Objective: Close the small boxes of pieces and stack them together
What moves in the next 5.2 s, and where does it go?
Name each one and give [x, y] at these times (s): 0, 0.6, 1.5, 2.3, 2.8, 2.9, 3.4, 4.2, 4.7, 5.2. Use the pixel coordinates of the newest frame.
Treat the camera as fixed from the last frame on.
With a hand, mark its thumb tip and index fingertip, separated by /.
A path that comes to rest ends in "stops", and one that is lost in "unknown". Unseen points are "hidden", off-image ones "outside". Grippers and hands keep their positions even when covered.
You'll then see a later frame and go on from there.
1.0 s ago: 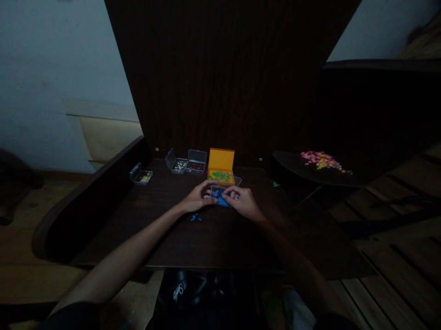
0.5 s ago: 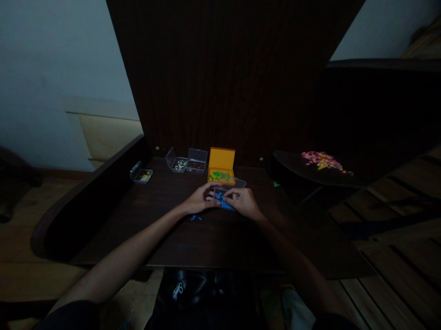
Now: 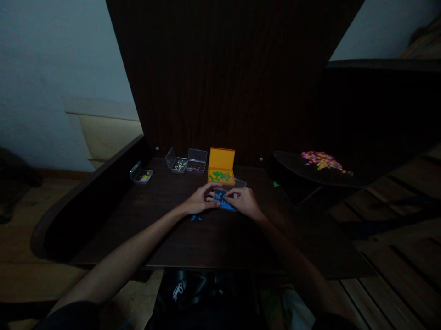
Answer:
clear box of blue pieces: [225, 199] [222, 196] [219, 191] stops
left hand: [220, 207]/[223, 188] [218, 202]/[220, 184] [213, 196]/[213, 179] stops
right hand: [226, 198]/[224, 197] [227, 197]/[222, 196] [200, 219]/[197, 215] [200, 222]/[196, 216] [200, 223]/[197, 215] [198, 226]/[195, 216] [197, 225]/[192, 214] [194, 225]/[189, 211] [196, 227]/[192, 221] [196, 227]/[191, 217]

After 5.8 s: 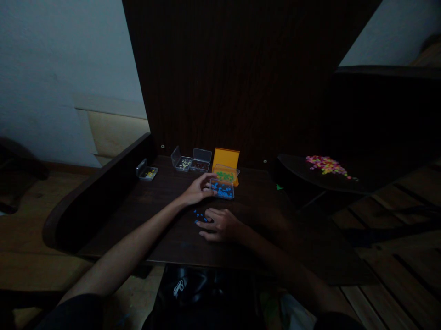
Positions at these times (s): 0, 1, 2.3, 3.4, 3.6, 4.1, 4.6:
left hand: [217, 194]/[218, 178] [217, 195]/[218, 177] [216, 195]/[217, 178] [221, 200]/[222, 183] [223, 201]/[224, 184] [223, 200]/[223, 183] [222, 198]/[221, 181]
right hand: [201, 235]/[197, 226] [204, 223]/[202, 218] [206, 222]/[205, 219] [229, 193]/[230, 193] [229, 193]/[229, 193] [232, 193]/[231, 194] [236, 193]/[229, 192]

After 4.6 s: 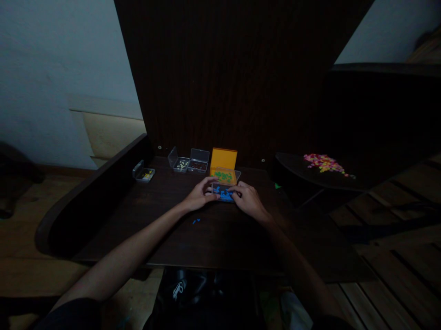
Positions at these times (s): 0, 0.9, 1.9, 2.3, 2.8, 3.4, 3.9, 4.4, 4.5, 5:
right hand: [234, 193]/[227, 192] [234, 192]/[226, 190] [230, 194]/[224, 193] [231, 193]/[225, 193] [234, 193]/[226, 192] [232, 196]/[224, 194] [234, 195]/[225, 193] [236, 195]/[227, 195] [236, 195]/[227, 194] [222, 202]/[216, 202]

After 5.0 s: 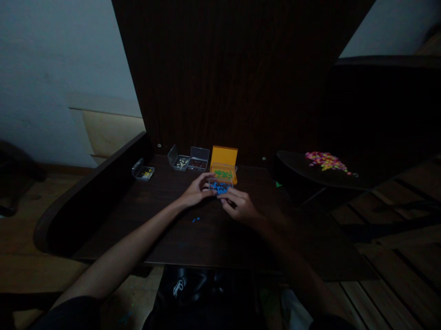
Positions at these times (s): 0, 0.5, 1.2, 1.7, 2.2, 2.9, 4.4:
right hand: [222, 201]/[216, 201] [195, 224]/[192, 217] [203, 213]/[202, 215] [229, 190]/[226, 192] [228, 192]/[225, 193] [237, 181]/[240, 171] [225, 202]/[231, 173]

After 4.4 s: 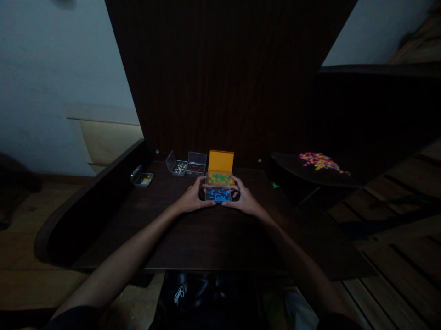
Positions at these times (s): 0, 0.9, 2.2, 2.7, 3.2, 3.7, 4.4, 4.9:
clear box of blue pieces: [218, 193] [218, 190] [218, 194] [217, 198] [217, 200] stops
left hand: [215, 204]/[210, 178] [216, 198]/[210, 186] [216, 204]/[212, 196] [214, 205]/[219, 195] stops
right hand: [223, 205]/[228, 176] [224, 199]/[227, 187] [216, 200]/[221, 190] [218, 208]/[214, 192] [219, 208]/[213, 195] stops

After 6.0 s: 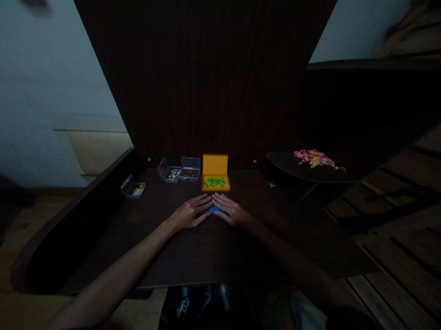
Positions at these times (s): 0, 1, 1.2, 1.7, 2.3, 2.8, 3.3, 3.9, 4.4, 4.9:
clear box of blue pieces: [214, 207] [214, 208] [214, 208] [214, 208] [214, 208] [214, 208] [220, 192] [217, 177] stops
clear box of dark red pieces: [190, 170] [190, 170] [190, 170] [190, 170] [190, 170] [190, 170] [190, 170] [190, 170] [190, 171] [190, 185]
left hand: [209, 215]/[215, 203] [206, 191]/[206, 186] [204, 190]/[206, 189] [203, 190]/[201, 173] [204, 190]/[208, 185] [204, 190]/[208, 185] [203, 191]/[208, 184] [197, 190]/[203, 178] [194, 188]/[196, 178] [192, 207]/[198, 196]
right hand: [216, 215]/[209, 201] [224, 159]/[221, 154] [224, 158]/[221, 156] [226, 172]/[223, 172] [225, 188]/[222, 190] [217, 201]/[215, 189] [219, 200]/[218, 186] [218, 184]/[216, 170] [215, 185]/[215, 167] [211, 200]/[213, 184]

